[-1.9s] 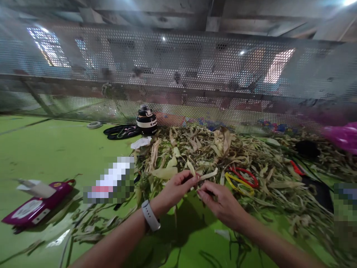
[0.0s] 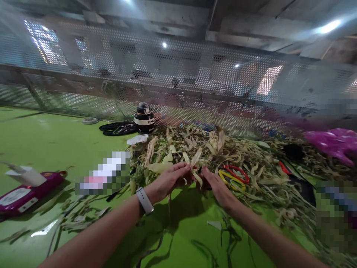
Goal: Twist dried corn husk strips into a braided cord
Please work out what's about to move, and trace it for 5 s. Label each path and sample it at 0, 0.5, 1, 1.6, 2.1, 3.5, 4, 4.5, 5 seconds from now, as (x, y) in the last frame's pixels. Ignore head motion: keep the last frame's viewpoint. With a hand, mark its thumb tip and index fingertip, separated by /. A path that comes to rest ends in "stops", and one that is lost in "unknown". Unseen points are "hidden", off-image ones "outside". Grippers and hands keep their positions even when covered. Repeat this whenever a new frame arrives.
twisted corn husk strips: (192, 169) (192, 168) (191, 169) (188, 171) (188, 170) (193, 170) (191, 170) (194, 172) (199, 173)
left hand: (192, 169)/(194, 172) (195, 168)/(193, 171) (192, 164)/(192, 169) (191, 165)/(191, 164) (191, 166)/(192, 166) (197, 172)/(192, 172) (193, 169)/(190, 166) (195, 175)/(195, 173) (200, 178)/(199, 175)
right hand: (204, 167)/(201, 186) (200, 171)/(202, 183) (198, 172)/(201, 184) (190, 180)/(192, 186) (194, 184)/(193, 187) (200, 171)/(204, 166) (196, 177)/(196, 174) (200, 176)/(198, 173) (202, 171)/(203, 173)

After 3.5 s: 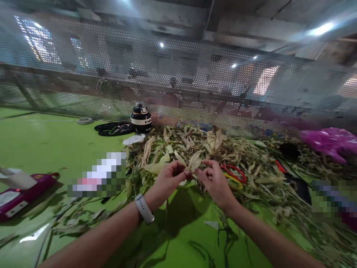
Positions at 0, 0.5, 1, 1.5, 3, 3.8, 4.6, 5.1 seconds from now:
twisted corn husk strips: (190, 170) (188, 170) (191, 172) (196, 173) (194, 172) (192, 171) (192, 175) (198, 180)
left hand: (194, 172)/(188, 173) (190, 169)/(187, 167) (192, 176)/(192, 173) (197, 178)/(196, 175) (194, 174)/(193, 174) (195, 178)/(194, 174) (192, 183)/(195, 184) (198, 189)/(198, 193)
right hand: (197, 171)/(201, 166) (193, 178)/(193, 174) (197, 176)/(195, 173) (199, 171)/(200, 173) (200, 170)/(201, 167) (196, 177)/(196, 159) (195, 177)/(198, 167) (196, 176)/(199, 178)

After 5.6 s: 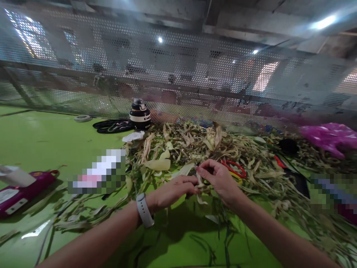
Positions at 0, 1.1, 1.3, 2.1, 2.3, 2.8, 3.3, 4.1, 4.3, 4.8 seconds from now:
twisted corn husk strips: (200, 183) (199, 178) (195, 167) (191, 165) (193, 165) (186, 166) (198, 168) (192, 168) (191, 171) (197, 171)
right hand: (195, 169)/(199, 171) (209, 156)/(213, 170) (204, 164)/(210, 177) (200, 167)/(201, 179) (190, 176)/(191, 185) (187, 184)/(188, 196) (200, 165)/(196, 174) (194, 174)/(199, 182) (191, 182)/(194, 186) (201, 174)/(201, 178)

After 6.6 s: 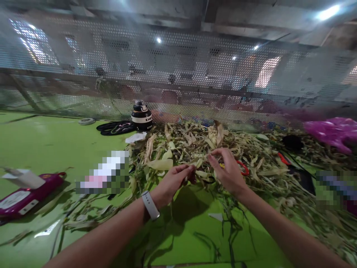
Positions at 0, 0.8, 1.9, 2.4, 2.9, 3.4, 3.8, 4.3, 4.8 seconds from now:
twisted corn husk strips: (199, 167) (193, 163) (190, 160) (187, 165) (199, 162) (201, 166) (195, 165) (193, 164) (191, 166)
left hand: (195, 167)/(197, 176) (190, 162)/(190, 164) (190, 161)/(189, 153) (189, 161)/(186, 155) (194, 172)/(200, 163) (200, 173)/(199, 168) (194, 167)/(191, 165) (193, 167)/(191, 163) (188, 167)/(193, 167)
right hand: (208, 158)/(210, 159) (206, 161)/(201, 164) (194, 176)/(193, 173) (195, 177)/(192, 177) (204, 166)/(202, 167) (202, 169)/(199, 170) (198, 169)/(199, 163) (199, 176)/(193, 173) (199, 176)/(193, 174)

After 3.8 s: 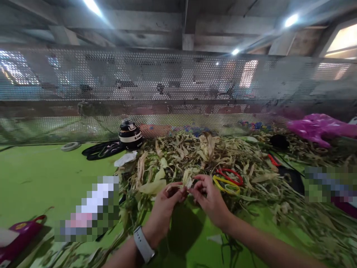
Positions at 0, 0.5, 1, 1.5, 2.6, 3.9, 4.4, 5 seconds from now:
right hand: (192, 189)/(192, 181) (193, 196)/(187, 193) (193, 196)/(187, 194) (193, 197)/(188, 198) (191, 190)/(191, 189) (186, 201)/(189, 204) (189, 195)/(184, 191) (191, 191)/(191, 195)

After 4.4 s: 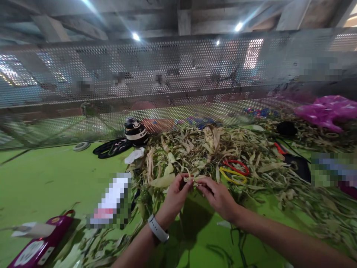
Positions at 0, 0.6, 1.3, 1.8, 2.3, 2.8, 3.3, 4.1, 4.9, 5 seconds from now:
twisted corn husk strips: (193, 180) (195, 181) (191, 181) (199, 181) (195, 180) (195, 185) (197, 184) (197, 188) (199, 193) (200, 196)
left hand: (194, 181)/(193, 178) (196, 181)/(196, 183) (192, 180)/(190, 179) (199, 187)/(200, 181) (196, 184)/(195, 181) (200, 187)/(197, 184) (202, 191)/(199, 187) (201, 196)/(197, 192) (203, 205)/(199, 188) (204, 205)/(200, 190)
right hand: (199, 188)/(194, 185) (200, 185)/(200, 188) (200, 192)/(196, 192) (203, 180)/(202, 183) (200, 185)/(197, 180) (198, 186)/(199, 183) (200, 183)/(201, 182) (198, 188)/(202, 179) (203, 198)/(198, 188) (203, 199)/(198, 193)

